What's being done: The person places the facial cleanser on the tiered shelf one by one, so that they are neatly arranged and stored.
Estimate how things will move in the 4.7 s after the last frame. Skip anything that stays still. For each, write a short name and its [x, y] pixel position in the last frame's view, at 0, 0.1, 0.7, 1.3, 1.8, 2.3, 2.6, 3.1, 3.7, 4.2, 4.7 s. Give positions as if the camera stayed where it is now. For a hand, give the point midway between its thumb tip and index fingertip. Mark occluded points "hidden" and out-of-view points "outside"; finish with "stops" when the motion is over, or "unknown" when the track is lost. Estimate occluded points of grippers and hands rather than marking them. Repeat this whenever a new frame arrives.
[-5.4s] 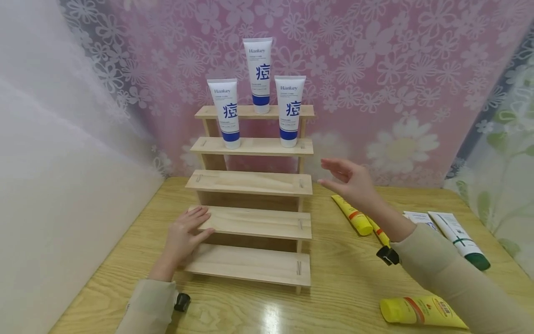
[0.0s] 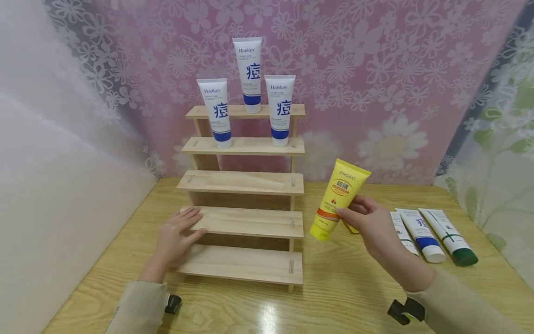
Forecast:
yellow Enseo cleanser tube: [337, 199] [329, 191] [287, 163] [240, 151] [223, 151] [218, 153] stops
right hand: [344, 202] [335, 195] [296, 167] [251, 154] [234, 151] [229, 153] [228, 152] [228, 152] [249, 157] [286, 169] [323, 184]

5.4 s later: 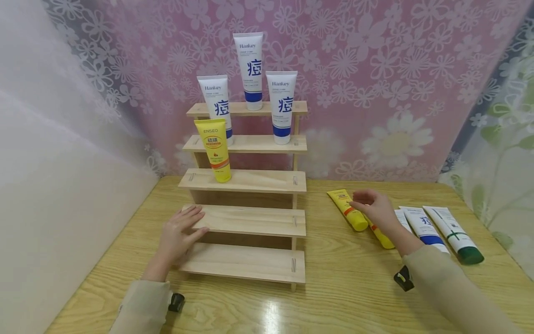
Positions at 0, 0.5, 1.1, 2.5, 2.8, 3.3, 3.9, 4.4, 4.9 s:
yellow Enseo cleanser tube: [348, 210] [348, 210] [347, 209] [345, 210] [346, 207] [350, 191] [350, 181] [346, 175] [340, 165]
right hand: [356, 198] [359, 204] [356, 205] [354, 208] [356, 206] [360, 192] [357, 186] [349, 184] [342, 176]

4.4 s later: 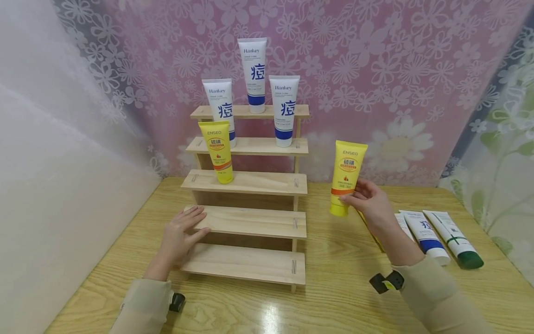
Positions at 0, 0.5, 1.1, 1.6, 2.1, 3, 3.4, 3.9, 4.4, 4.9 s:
yellow Enseo cleanser tube: [346, 177] [340, 167] [322, 152] [292, 151] [277, 156] stops
right hand: [349, 186] [342, 178] [323, 165] [298, 161] [286, 166] [327, 180] [355, 196] [391, 206] [407, 214] [393, 219]

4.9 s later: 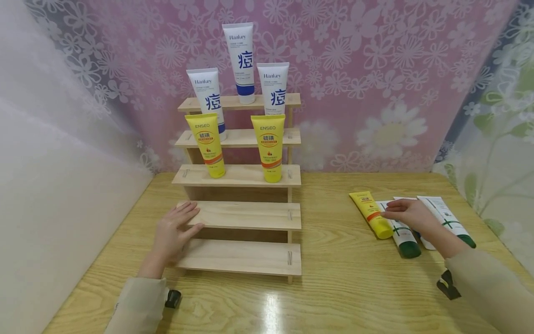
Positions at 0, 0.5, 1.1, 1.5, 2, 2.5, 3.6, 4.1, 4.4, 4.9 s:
yellow Enseo cleanser tube: [371, 214] [371, 214] [369, 214] [367, 212] [366, 212] [363, 201] [315, 197] [282, 195] [263, 195] [234, 191]
right hand: [388, 208] [382, 210] [378, 212] [376, 213] [375, 212] [372, 204] [324, 205] [291, 204] [271, 204] [243, 199]

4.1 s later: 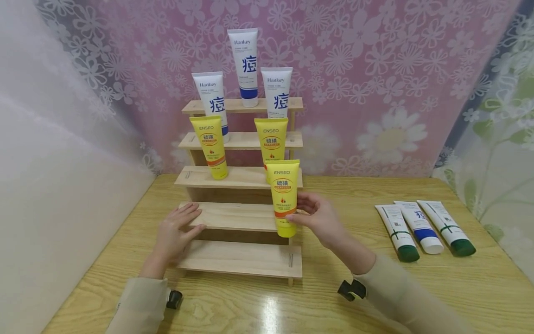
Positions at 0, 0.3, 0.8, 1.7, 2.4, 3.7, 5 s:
yellow Enseo cleanser tube: [285, 197] [265, 196] [236, 193] [211, 192] stops
right hand: [293, 206] [273, 205] [245, 200] [222, 198] [222, 199] [288, 206] [413, 224]

